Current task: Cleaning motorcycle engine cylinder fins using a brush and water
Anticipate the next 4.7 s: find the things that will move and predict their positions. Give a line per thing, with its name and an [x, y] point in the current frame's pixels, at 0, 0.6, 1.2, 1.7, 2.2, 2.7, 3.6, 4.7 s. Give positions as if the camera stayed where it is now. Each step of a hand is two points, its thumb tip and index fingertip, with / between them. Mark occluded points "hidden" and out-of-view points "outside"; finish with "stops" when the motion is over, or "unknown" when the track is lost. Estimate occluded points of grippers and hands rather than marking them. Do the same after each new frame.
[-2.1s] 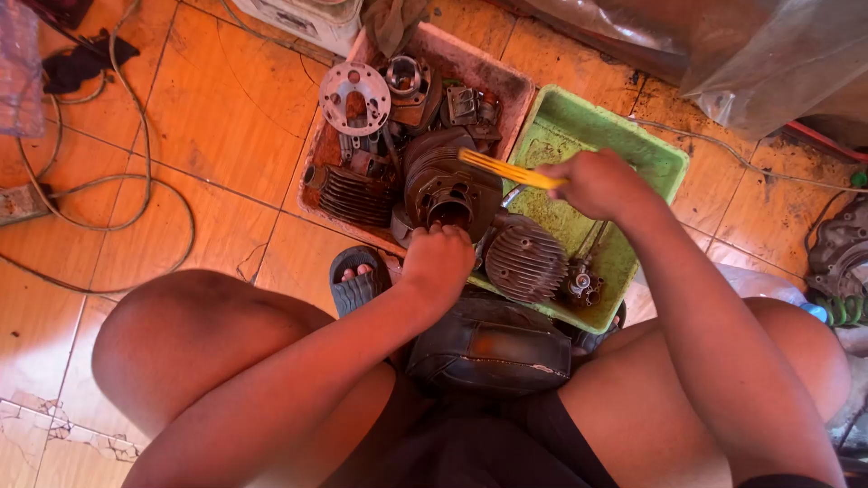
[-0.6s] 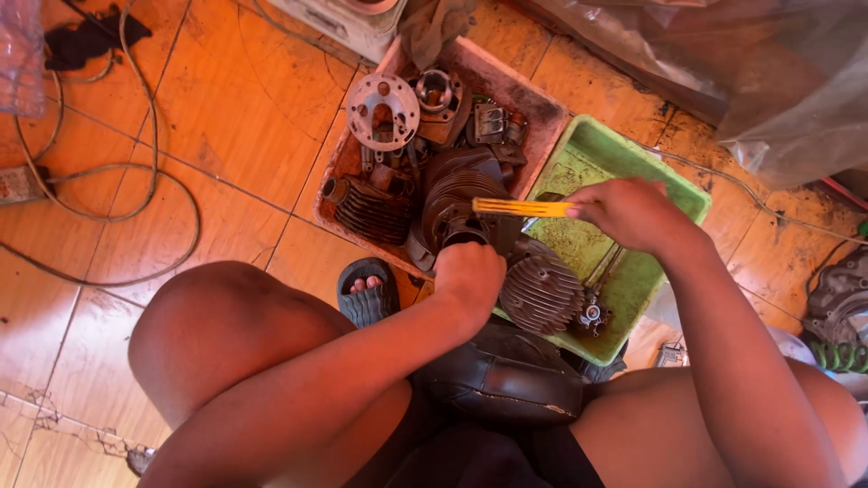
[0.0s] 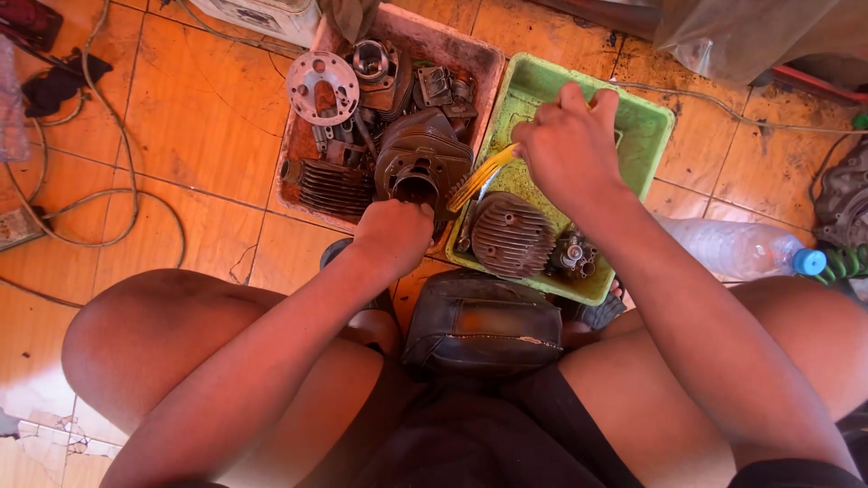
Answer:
yellow-handled wire brush: [491, 168] [468, 204] [483, 172] [483, 174] [516, 164] [523, 210] [485, 206] [483, 217]
left hand: [420, 237]/[417, 220] [415, 229]/[419, 222] [413, 226]/[414, 231] [412, 223]/[413, 233] [431, 224]/[418, 222] [425, 222]/[421, 220] stops
right hand: [517, 158]/[530, 151] [491, 200]/[498, 195] [503, 151]/[514, 144] [511, 149]/[525, 139] [550, 152]/[568, 158] [534, 248]/[541, 221] [467, 251]/[473, 237] [471, 256]/[476, 240]

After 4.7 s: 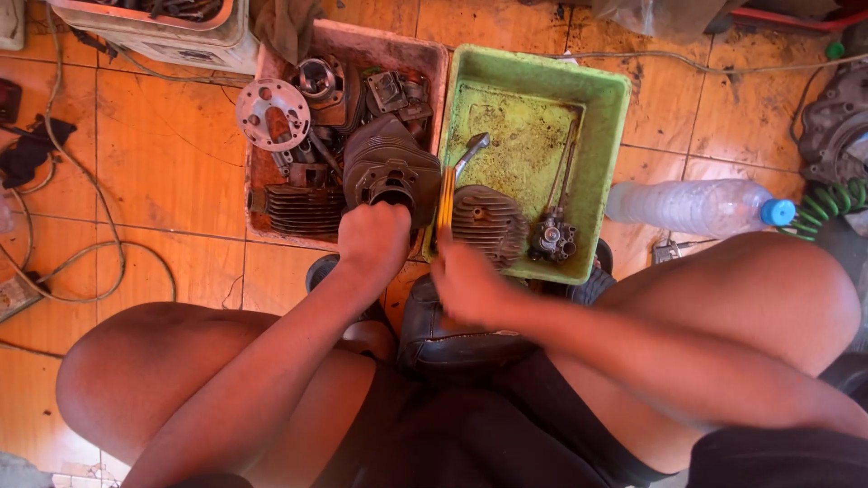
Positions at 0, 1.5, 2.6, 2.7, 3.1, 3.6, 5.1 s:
yellow-handled wire brush: [445, 217] [461, 208] [415, 169] [397, 168] [360, 143] [340, 136] [374, 187]
dark finned engine cylinder block: [391, 169] [388, 171] [355, 152] [356, 149] [348, 144] [338, 138] [363, 155]
left hand: [384, 231]/[387, 235] [396, 224]/[399, 229] [309, 135]/[309, 150] [311, 131]/[309, 144] [313, 130]/[309, 151] [306, 122]/[298, 143] [321, 132]/[317, 154]
right hand: [437, 258]/[443, 240] [520, 262]/[491, 214] [434, 205]/[426, 174] [419, 209]/[410, 173] [357, 198]/[370, 157] [353, 182]/[348, 145] [388, 231]/[384, 195]

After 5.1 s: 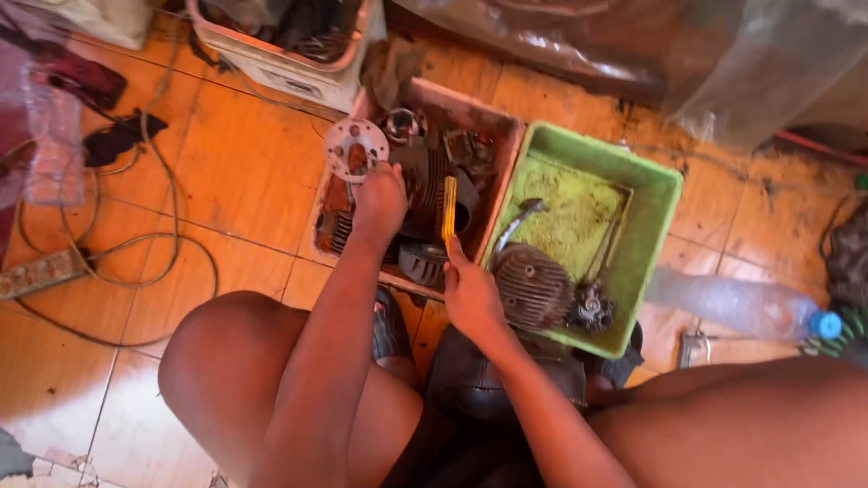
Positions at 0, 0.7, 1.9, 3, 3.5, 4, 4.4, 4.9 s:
yellow-handled wire brush: [449, 225] [454, 163] [445, 194] [448, 217] [446, 208] [451, 180] [441, 173] [443, 191]
left hand: [399, 166]/[390, 185] [392, 160]/[385, 179] [400, 165]/[393, 184] [392, 164]/[390, 182] [409, 154]/[400, 172] [410, 151]/[400, 170] [409, 160]/[398, 175] [404, 171]/[395, 186]
right hand: [455, 268]/[455, 234] [448, 197]/[446, 184] [452, 232]/[444, 222] [457, 249]/[452, 228] [451, 243]/[452, 218] [443, 215]/[441, 193] [444, 198]/[437, 186] [460, 221]/[447, 215]

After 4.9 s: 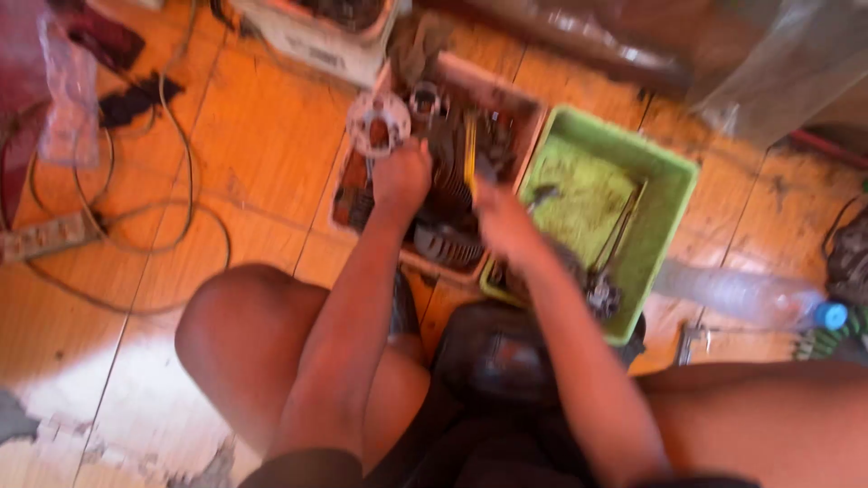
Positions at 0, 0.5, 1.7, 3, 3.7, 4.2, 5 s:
yellow-handled wire brush: [469, 165] [472, 202] [648, 343] [860, 186] [796, 165] [771, 197] [546, 249]
dark finned engine cylinder block: [449, 176] [444, 173] [452, 167] [461, 191] [494, 222] [495, 216] [513, 220]
left hand: [427, 145]/[416, 160] [421, 142]/[412, 164] [419, 162]/[412, 158] [426, 167]/[403, 199] [471, 192]/[451, 218] [472, 195]/[443, 218] [543, 274]/[552, 284]
right hand: [485, 195]/[470, 190] [477, 232]/[464, 214] [691, 381]/[651, 351] outside/[826, 230] [817, 201]/[768, 189] [808, 254]/[764, 238] [601, 364]/[602, 307]

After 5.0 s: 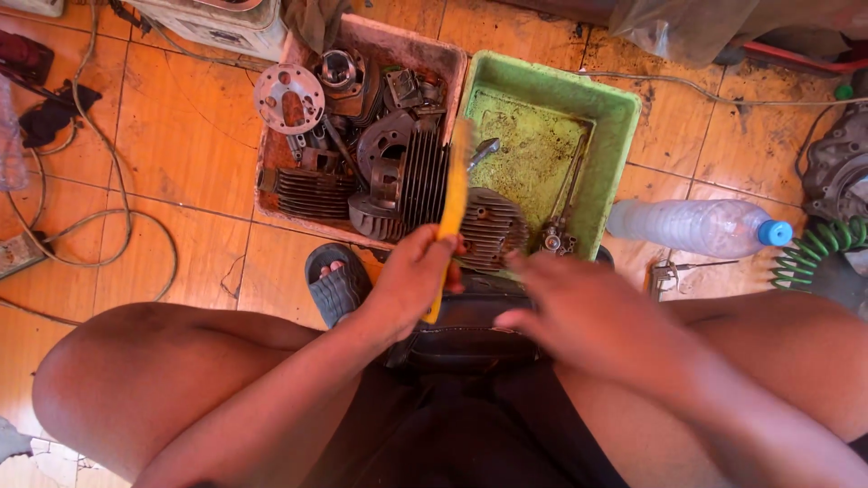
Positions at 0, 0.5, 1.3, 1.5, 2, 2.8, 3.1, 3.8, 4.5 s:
yellow-handled wire brush: [452, 210] [407, 171] [387, 164] [373, 156] [353, 151] [388, 135] [367, 135] [366, 138] [364, 141]
clear plastic water bottle with blue cap: [698, 226] [698, 226] [698, 226] [707, 233] [723, 201] [580, 215] [561, 192] [565, 177] [550, 195]
left hand: [449, 236]/[465, 246] [405, 202]/[420, 212] [403, 189]/[405, 206] [390, 183]/[393, 196] [378, 172]/[370, 187] [409, 174]/[385, 183] [391, 168]/[369, 181] stops

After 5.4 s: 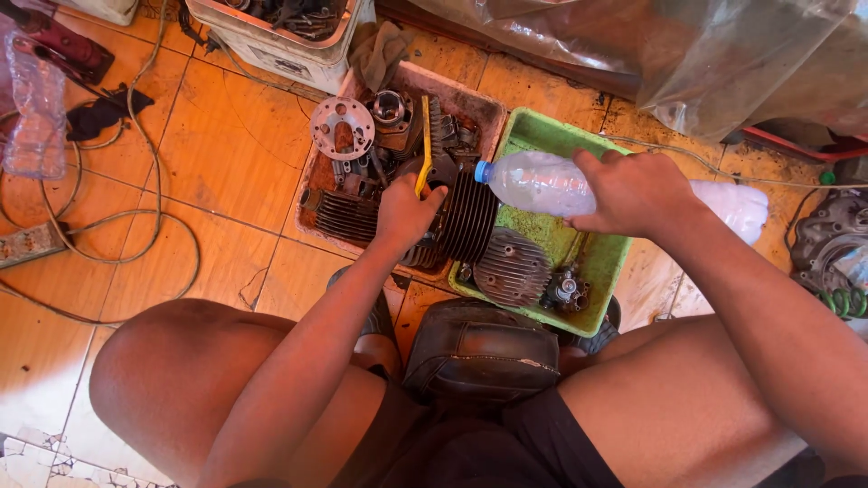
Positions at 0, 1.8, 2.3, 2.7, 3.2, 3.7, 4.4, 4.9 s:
yellow-handled wire brush: [427, 157] [463, 155] [481, 189] [490, 176] [466, 184] [468, 158] [468, 158] [476, 163]
clear plastic water bottle with blue cap: [617, 194] [736, 278] stops
left hand: [442, 184]/[425, 197] [468, 152]/[444, 188] [470, 178]/[473, 216] [422, 178]/[406, 174] [428, 201]/[425, 227] [431, 204]/[418, 229] [431, 201]/[412, 226] [427, 195]/[421, 216]
right hand: [574, 222]/[579, 158] [768, 291]/[808, 231] [481, 232]/[477, 194] [501, 216]/[487, 190] [461, 229]/[458, 201] [468, 196]/[458, 168] [461, 193]/[459, 170] [464, 188]/[469, 168]

